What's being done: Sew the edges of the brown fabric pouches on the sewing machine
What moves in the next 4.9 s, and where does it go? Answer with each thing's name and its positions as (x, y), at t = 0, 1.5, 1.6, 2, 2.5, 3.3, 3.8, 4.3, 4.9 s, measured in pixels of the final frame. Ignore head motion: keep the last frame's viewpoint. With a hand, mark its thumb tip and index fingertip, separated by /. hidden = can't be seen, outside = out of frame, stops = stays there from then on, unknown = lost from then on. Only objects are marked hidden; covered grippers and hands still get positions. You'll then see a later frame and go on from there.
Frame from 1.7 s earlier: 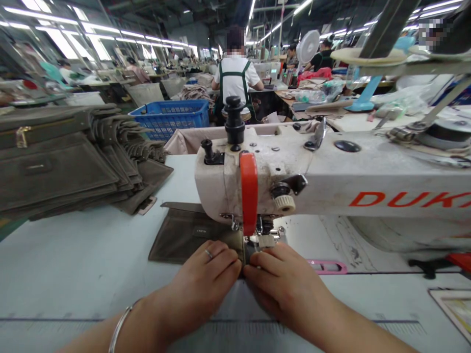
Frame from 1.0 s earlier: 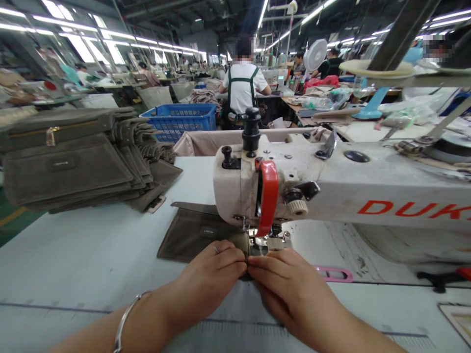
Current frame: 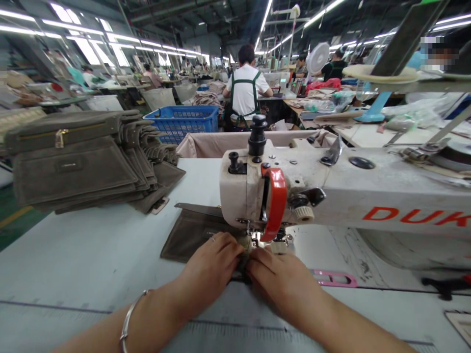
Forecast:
brown fabric pouch: (206, 235) (208, 227) (208, 226) (207, 226) (208, 225) (206, 212) (199, 255) (213, 309) (223, 285)
left hand: (237, 255)/(247, 256) (245, 255)/(253, 260) (245, 256)/(252, 260) (242, 253)/(248, 258) (246, 258)/(251, 259) (243, 238)/(249, 241) (242, 243)/(250, 248) (243, 253)/(257, 252) (205, 268)/(216, 252)
right hand: (253, 269)/(246, 267) (266, 273)/(255, 273) (268, 270)/(254, 263) (265, 272)/(251, 263) (267, 274)/(250, 264) (261, 261)/(249, 247) (264, 265)/(248, 251) (265, 267)/(250, 255) (251, 267)/(242, 256)

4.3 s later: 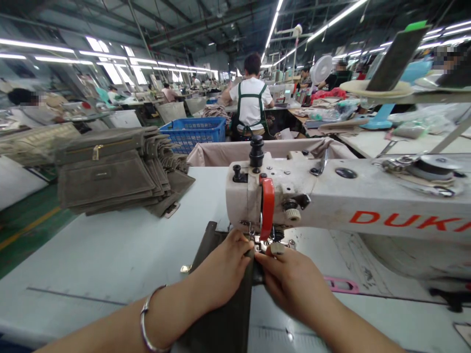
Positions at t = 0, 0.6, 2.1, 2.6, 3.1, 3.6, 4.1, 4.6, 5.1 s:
brown fabric pouch: (219, 306) (228, 283) (226, 276) (225, 273) (228, 272) (225, 263) (227, 238) (226, 218) (224, 208)
left hand: (247, 256)/(260, 255) (213, 266)/(222, 254) (217, 344)/(255, 296) (242, 345)/(257, 330) outside/(260, 344) (242, 327)/(256, 336) (242, 283)/(256, 286) (244, 253)/(254, 255) (245, 238)/(252, 244)
right hand: (268, 270)/(254, 258) (254, 268)/(246, 257) (260, 338)/(254, 335) unknown

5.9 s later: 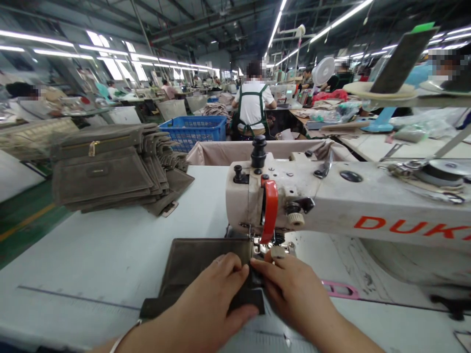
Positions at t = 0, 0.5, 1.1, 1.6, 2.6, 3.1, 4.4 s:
brown fabric pouch: (202, 270) (208, 272) (208, 250) (211, 249) (213, 219) (210, 233) (212, 224)
left hand: (250, 313)/(254, 282) (243, 314)/(257, 295) (245, 278)/(254, 268) (247, 276)/(257, 266) (243, 253)/(249, 253) (249, 255)/(254, 258) (247, 247)/(252, 247)
right hand: (269, 277)/(251, 264) (272, 284)/(252, 273) (274, 272)/(256, 263) (272, 275)/(253, 261) (272, 256)/(275, 267) (264, 262)/(257, 263) (265, 254)/(257, 254)

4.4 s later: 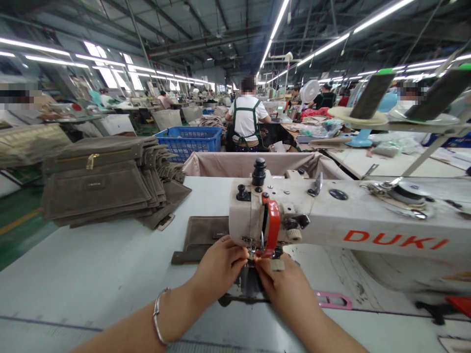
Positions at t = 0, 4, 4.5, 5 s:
brown fabric pouch: (210, 237) (95, 165) (86, 175) (86, 175)
brown fabric pouch: hidden hidden (212, 317) outside
left hand: (245, 260)/(250, 260) (119, 156)/(121, 141) (211, 336)/(222, 299) outside

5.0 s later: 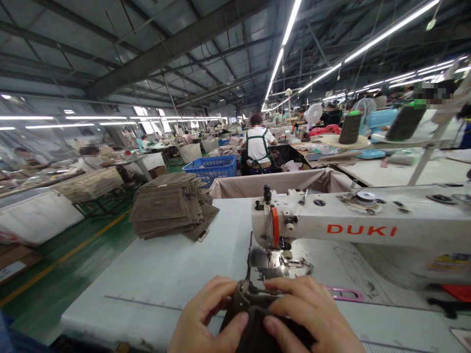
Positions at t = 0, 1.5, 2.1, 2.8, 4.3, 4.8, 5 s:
brown fabric pouch: (252, 319) (236, 264) (237, 267) (237, 267) (241, 254) stops
right hand: (271, 322)/(267, 318) (271, 271)/(264, 271) (274, 283)/(265, 274) (283, 285)/(266, 275) (285, 293)/(273, 290) stops

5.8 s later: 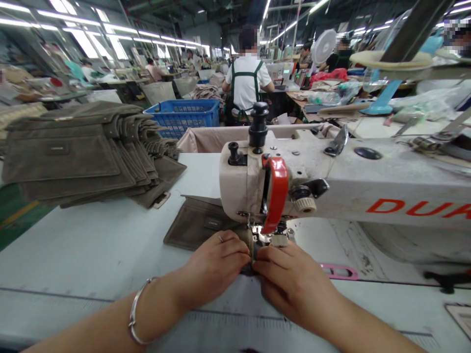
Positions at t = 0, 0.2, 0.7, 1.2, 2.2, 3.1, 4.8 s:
brown fabric pouch: (206, 227) (206, 226) (205, 225) (206, 218) (206, 207) (211, 302) (220, 272)
left hand: (246, 261)/(254, 265) (246, 260)/(253, 264) (245, 258)/(252, 261) (246, 250)/(251, 253) (242, 227)/(249, 227) (234, 251)/(255, 244) (226, 330)/(257, 306)
right hand: (267, 278)/(254, 276) (268, 279)/(249, 269) (268, 279)/(247, 268) (265, 269)/(246, 255) (261, 256)/(251, 240) (262, 269)/(246, 249) unknown

